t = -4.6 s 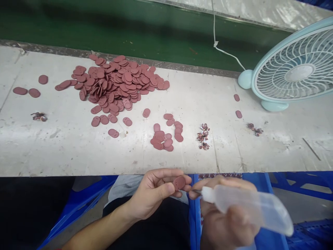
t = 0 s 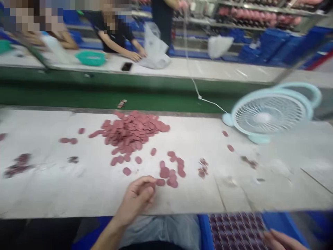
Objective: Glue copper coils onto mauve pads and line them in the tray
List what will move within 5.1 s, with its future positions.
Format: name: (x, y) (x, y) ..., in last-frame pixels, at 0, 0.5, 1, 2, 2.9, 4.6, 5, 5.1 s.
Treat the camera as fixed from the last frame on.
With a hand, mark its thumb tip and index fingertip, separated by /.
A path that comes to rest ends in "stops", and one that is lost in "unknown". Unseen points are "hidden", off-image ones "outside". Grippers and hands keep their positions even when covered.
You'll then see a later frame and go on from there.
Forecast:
translucent glue bottle: (243, 181) hidden hidden (243, 178) (198, 219) hidden hidden hidden
mauve oval pad: hidden (137, 184) (138, 184) (167, 210) hidden (181, 217) stops
bunch of copper coils: (122, 104) (112, 100) (134, 101) (197, 159) stops
left hand: (150, 185)/(153, 182) (131, 179)/(143, 176) (134, 179)/(143, 177) (163, 212)/(164, 201) (178, 212)/(175, 212) (177, 215)/(182, 208) stops

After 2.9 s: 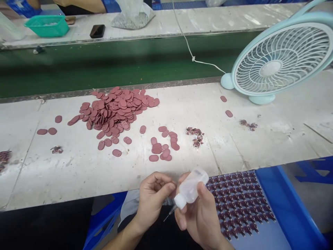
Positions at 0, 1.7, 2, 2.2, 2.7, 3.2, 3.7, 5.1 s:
translucent glue bottle: (191, 187) hidden hidden hidden (235, 192) (243, 147) stops
mauve oval pad: hidden (176, 187) (175, 188) (176, 188) (174, 187) (167, 181) (163, 181) (174, 188)
left hand: (173, 183)/(170, 183) (171, 186)/(177, 179) (171, 187)/(177, 180) (171, 187)/(177, 180) (170, 186)/(177, 180) (162, 180)/(167, 172) (159, 181)/(165, 172) (172, 191)/(172, 196)

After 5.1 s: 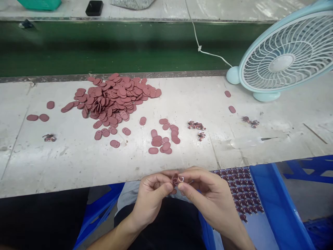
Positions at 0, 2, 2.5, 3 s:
mauve oval pad: (175, 181) (258, 227) (258, 223) hidden
small copper coil: (180, 179) (253, 223) (254, 220) hidden
right hand: (180, 187)/(178, 180) (254, 221)/(257, 219) (253, 218)/(256, 216) (266, 195)/(250, 189)

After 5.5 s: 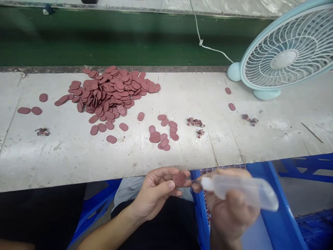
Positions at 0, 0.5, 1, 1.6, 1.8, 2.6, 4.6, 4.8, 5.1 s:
translucent glue bottle: (241, 191) (244, 138) stops
mauve oval pad: (179, 179) (172, 175) (167, 172) (172, 175) (175, 177) (174, 175) (254, 217) (255, 216) (257, 218)
small copper coil: (200, 133) (200, 133) (202, 139) (181, 176) (181, 174) (179, 170) (252, 214) (253, 214) (255, 215)
left hand: (177, 182)/(179, 172) (168, 177)/(171, 168) (164, 175)/(167, 166) (169, 181)/(171, 172) (172, 183)/(173, 173) (171, 180)/(171, 180) unknown
right hand: (229, 187)/(223, 171) (266, 142)/(244, 131) (206, 140)/(199, 135) (183, 181)/(182, 175) (179, 182)/(179, 174) (178, 178)/(177, 172) (252, 214)/(254, 213) (251, 213)/(253, 212) (256, 211)/(258, 210)

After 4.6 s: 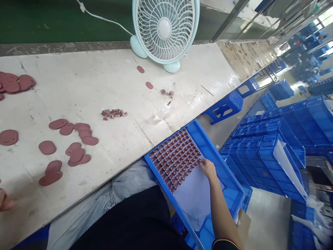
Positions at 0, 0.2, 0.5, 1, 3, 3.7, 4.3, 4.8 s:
translucent glue bottle: (159, 115) (159, 115) (159, 115) (159, 115) hidden hidden (151, 119) (149, 114)
mauve oval pad: hidden hidden hidden hidden (83, 198) (82, 200) (72, 198) (57, 198)
bunch of copper coils: (113, 113) (113, 113) (113, 113) (113, 113) (113, 113) (113, 113) (113, 113) (104, 115)
right hand: (199, 161)/(200, 159) (198, 161)/(199, 159) (199, 158)/(200, 156) (192, 131)/(176, 132) unknown

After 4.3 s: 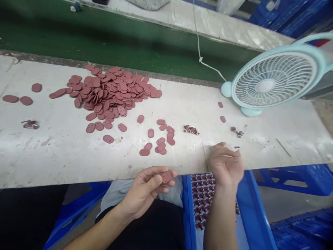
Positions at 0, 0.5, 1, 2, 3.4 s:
translucent glue bottle: (221, 149) (229, 146) stops
mauve oval pad: (166, 177) (157, 170) (154, 171) (163, 181) (166, 182)
bunch of copper coils: (191, 130) (188, 129) (187, 130) (191, 145) (191, 145)
left hand: (163, 175)/(168, 170) (153, 169)/(157, 164) (151, 171)/(156, 165) (162, 186)/(163, 175) (165, 187)/(166, 189)
right hand: (238, 149)/(230, 141) (189, 139)/(190, 128) (192, 136)/(184, 128) (169, 189)/(167, 181) (171, 183)/(172, 179)

